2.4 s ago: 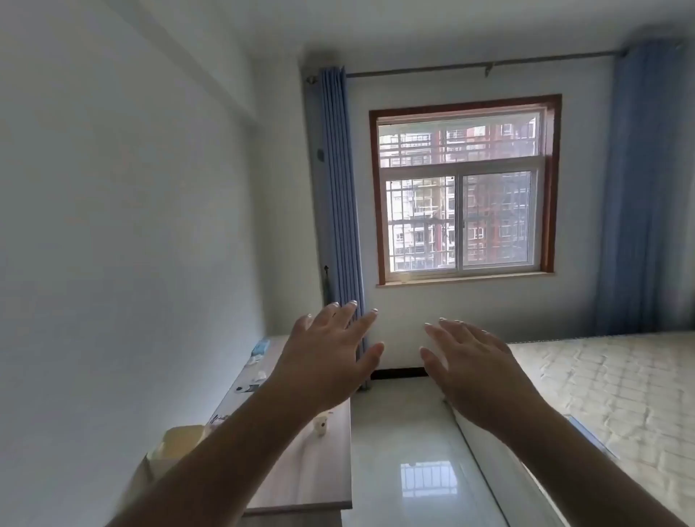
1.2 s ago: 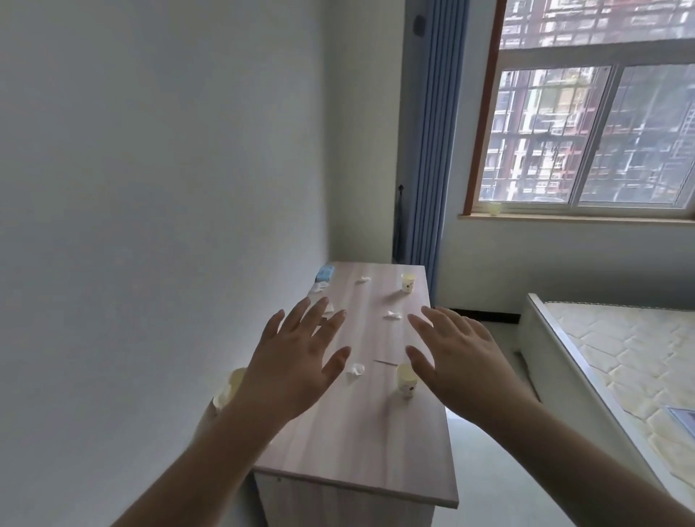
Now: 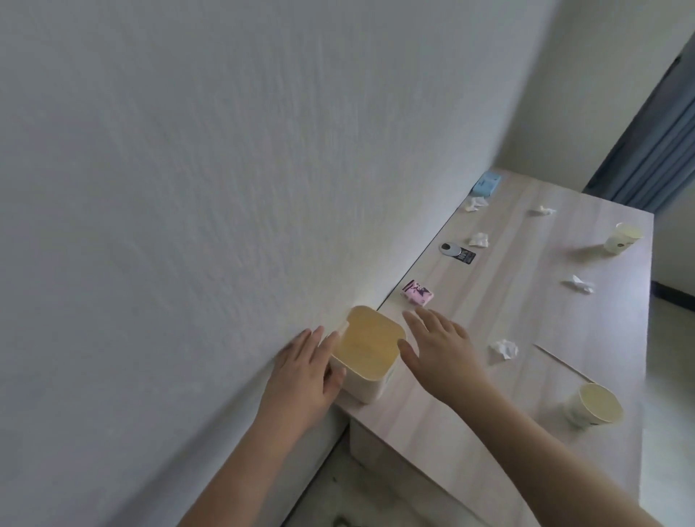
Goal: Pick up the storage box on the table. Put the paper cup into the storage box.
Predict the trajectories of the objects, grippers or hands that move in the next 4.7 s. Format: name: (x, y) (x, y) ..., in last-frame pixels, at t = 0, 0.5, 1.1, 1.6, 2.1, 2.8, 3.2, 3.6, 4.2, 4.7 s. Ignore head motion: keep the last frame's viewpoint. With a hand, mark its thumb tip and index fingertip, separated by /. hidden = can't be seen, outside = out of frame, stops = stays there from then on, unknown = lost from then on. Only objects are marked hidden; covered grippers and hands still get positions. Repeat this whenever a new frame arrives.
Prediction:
cream plastic storage box: (366, 350) (366, 350) (369, 349) (423, 362) (471, 423) (484, 470) (604, 519) (677, 521) (567, 438) (532, 392)
left hand: (344, 366)/(334, 333) (340, 370)/(333, 368) (338, 351)/(334, 356) (355, 339)/(364, 349) (444, 391)/(431, 407) (453, 447)/(437, 444) (567, 484)/(532, 483) (641, 488)/(625, 495) (541, 419)/(520, 425) (507, 373)/(485, 380)
right hand: (400, 338)/(406, 311) (384, 335)/(391, 310) (410, 348)/(396, 324) (466, 357)/(450, 330) (511, 392)/(490, 377) (547, 498)/(530, 462) outside/(653, 520) outside (627, 418)/(620, 402) (577, 412)/(586, 381)

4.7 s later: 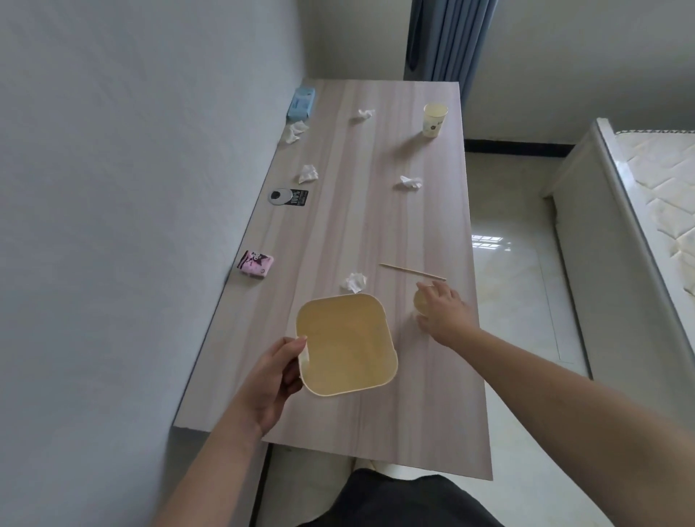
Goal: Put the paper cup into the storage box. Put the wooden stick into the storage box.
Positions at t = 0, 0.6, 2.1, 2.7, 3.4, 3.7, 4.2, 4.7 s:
cream plastic storage box: (346, 344) (361, 323) (472, 363) (688, 421) (656, 326) (627, 268) (565, 210) (484, 258)
paper cup: (424, 301) (404, 295) (466, 385) outside (671, 352) (643, 291) (584, 225) (505, 262)
left hand: (310, 342)/(307, 349) (331, 313)/(322, 326) (442, 344)/(422, 349) (661, 405)/(615, 410) (642, 314)/(596, 324) (609, 255)/(575, 270) (551, 204)/(526, 223) (472, 280)/(481, 288)
right hand: (419, 317)/(421, 284) (406, 316)/(414, 258) (545, 376)/(539, 353) outside outside outside (630, 210)/(615, 181) (533, 209)/(509, 183)

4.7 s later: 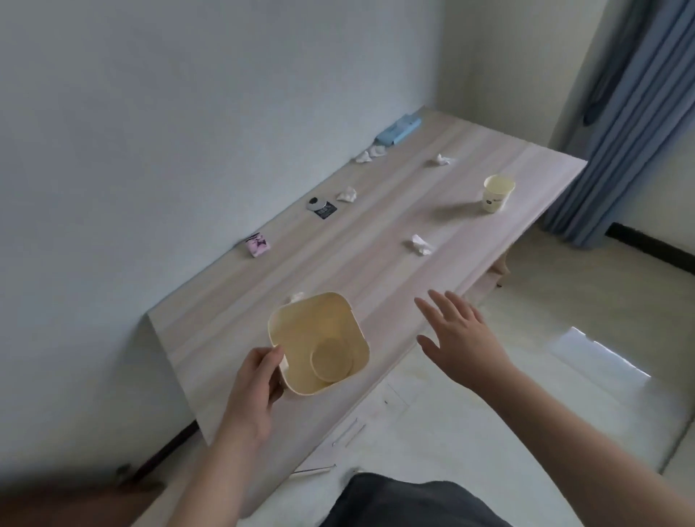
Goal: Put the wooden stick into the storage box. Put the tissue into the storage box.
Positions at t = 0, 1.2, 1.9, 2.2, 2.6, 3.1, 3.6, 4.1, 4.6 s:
cream plastic storage box: (318, 342) (235, 349) (267, 318) (292, 299) (292, 294) (262, 325) (211, 338) (207, 342) (230, 319)
paper cup: (330, 360) (243, 358) (273, 331) (299, 314) (307, 297) (276, 330) (224, 342) (219, 346) (237, 329)
thin wooden stick: hidden (351, 324) (274, 318) hidden hidden hidden hidden hidden hidden
crumpled white tissue: (295, 297) (295, 297) (295, 297) (295, 297) (295, 297) (295, 297) (295, 297) (311, 310) hidden
left hand: (280, 350)/(281, 362) (202, 363)/(211, 371) (238, 331)/(238, 340) (269, 311)/(268, 322) (266, 314)/(267, 322) (231, 349)/(237, 356) (180, 364)/(184, 374) (177, 365)/(180, 375) (202, 335)/(204, 347)
right hand: (417, 335)/(419, 295) (370, 339)/(373, 334) (295, 308)/(297, 311) (305, 303)/(309, 308) (303, 266)/(301, 265) (301, 270)/(297, 270) (300, 303)/(281, 295) (312, 308)/(309, 312) (276, 267)/(263, 272)

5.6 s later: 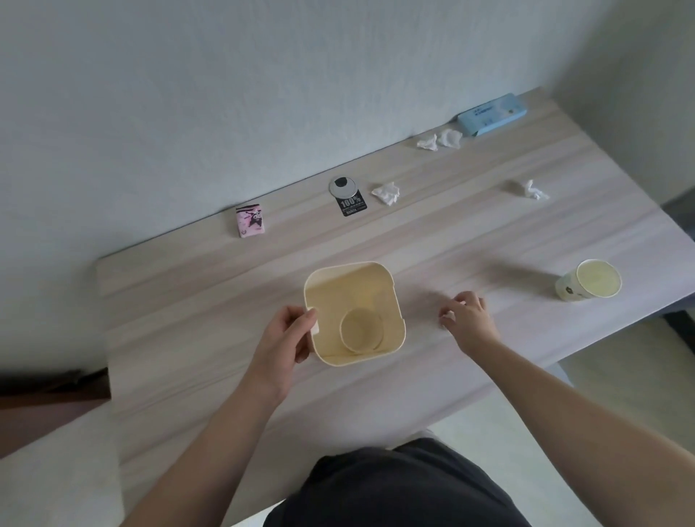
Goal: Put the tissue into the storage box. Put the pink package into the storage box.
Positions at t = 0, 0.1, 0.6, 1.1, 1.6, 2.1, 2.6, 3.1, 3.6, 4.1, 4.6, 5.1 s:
cream plastic storage box: (354, 313) (362, 310) (356, 308) (319, 318) (259, 332) (212, 323) (168, 290) (157, 281) (175, 295) (219, 321) (276, 389) (250, 459)
paper cup: (362, 330) (369, 327) (359, 326) (321, 344) (262, 358) (220, 336) (180, 305) (169, 293) (188, 308) (228, 336) (283, 407) (261, 478)
crumpled white tissue: (448, 316) (445, 317) (425, 253) (309, 335) (244, 343) hidden hidden hidden hidden hidden hidden hidden
small pink package: (250, 219) (250, 219) (250, 219) (250, 219) (250, 219) (250, 219) (250, 219) (249, 223) (266, 256) (258, 257) (251, 370) (233, 456)
left hand: (316, 314)/(309, 325) (325, 312)/(317, 322) (320, 312)/(311, 323) (287, 323)/(280, 334) (225, 343)/(222, 352) (176, 336)/(169, 347) (126, 307)/(132, 319) (112, 298)/(120, 312) (133, 312)/(139, 327) (179, 336)/(173, 350) (237, 401)/(235, 411) (208, 476)/(210, 471)
right hand: (443, 318)/(441, 319) (444, 322)/(442, 322) (420, 250)/(421, 247) (305, 317)/(302, 319) (260, 326)/(241, 326) (221, 250)/(202, 255) (244, 226)/(242, 217) (251, 246)/(245, 222) (282, 262)/(276, 258) (265, 254)/(262, 253) (259, 366)/(259, 363) (254, 455)/(251, 413)

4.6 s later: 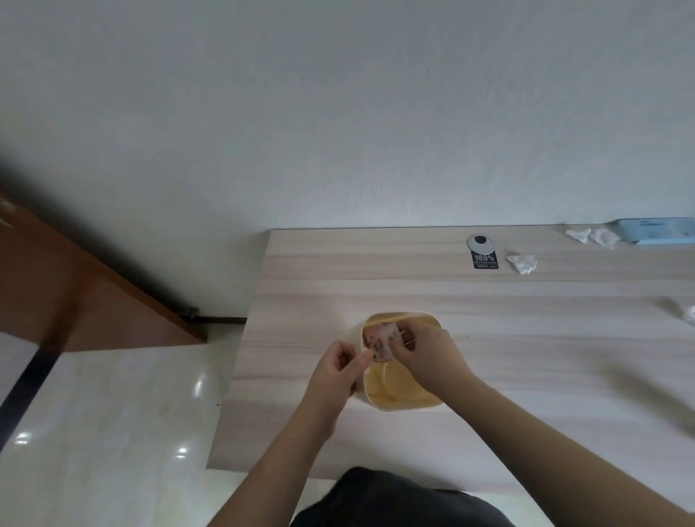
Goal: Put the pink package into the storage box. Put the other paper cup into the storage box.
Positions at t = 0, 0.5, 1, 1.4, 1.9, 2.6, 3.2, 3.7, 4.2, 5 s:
cream plastic storage box: (400, 363) (363, 405) (452, 430) (608, 498) outside outside outside outside outside outside
paper cup: (400, 379) (366, 424) (449, 451) outside outside outside outside outside outside outside
small pink package: (382, 341) (349, 396) (435, 415) (584, 483) (682, 499) (681, 383) (687, 364) (694, 369) outside outside
left hand: (372, 353)/(358, 366) (333, 397)/(325, 400) (413, 410)/(397, 407) (561, 465)/(533, 463) (660, 477)/(616, 469) (657, 361)/(629, 365) (658, 345)/(650, 355) (665, 355)/(662, 367) outside/(691, 378) outside/(667, 396)
right hand: (392, 339)/(390, 339) (375, 398)/(378, 368) (496, 456)/(505, 416) outside outside outside outside outside outside outside

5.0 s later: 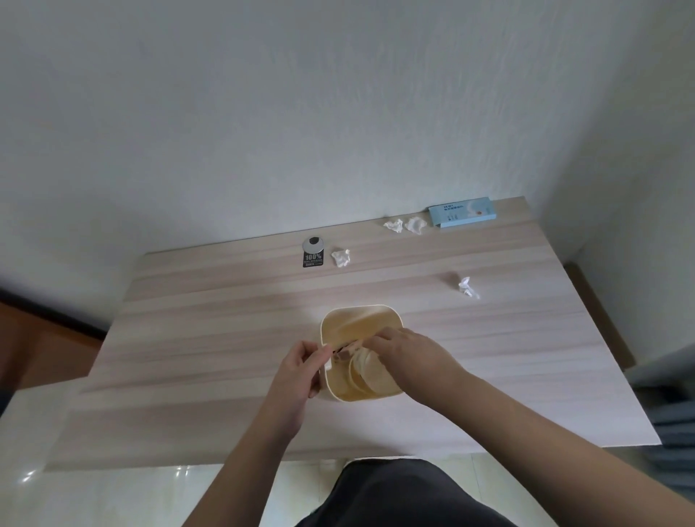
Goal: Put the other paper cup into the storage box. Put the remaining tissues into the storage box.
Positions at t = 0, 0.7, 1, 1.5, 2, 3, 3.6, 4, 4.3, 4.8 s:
cream plastic storage box: (362, 352) (349, 364) (323, 367) (254, 376) (253, 339) (285, 275) (313, 269) (339, 270) (361, 272) (350, 285)
small pink package: (346, 351) (336, 360) (307, 363) (240, 371) (238, 341) (277, 277) (310, 269) (334, 269) (356, 272) (342, 283)
paper cup: (374, 369) (358, 379) (328, 383) (261, 394) (255, 356) (294, 287) (324, 280) (348, 282) (369, 286) (357, 299)
crumpled white tissue: (341, 258) (341, 258) (341, 258) (341, 258) (341, 258) (341, 258) (361, 269) (416, 269) (462, 281) (451, 287)
left hand: (330, 348)/(325, 359) (313, 359)/(309, 371) (288, 364)/(285, 374) (220, 372)/(224, 379) (222, 336)/(220, 345) (255, 279)/(251, 289) (282, 273)/(278, 282) (308, 269)/(303, 277) (331, 269)/(326, 277) (319, 282)/(315, 289)
right hand: (387, 358)/(362, 340) (382, 356)/(360, 346) (350, 380)/(329, 360) (274, 391)/(255, 365) (292, 333)/(291, 308) (347, 265)/(329, 247) (368, 276)/(364, 272) (418, 275)/(422, 274) (466, 290)/(469, 290) (455, 293)/(457, 284)

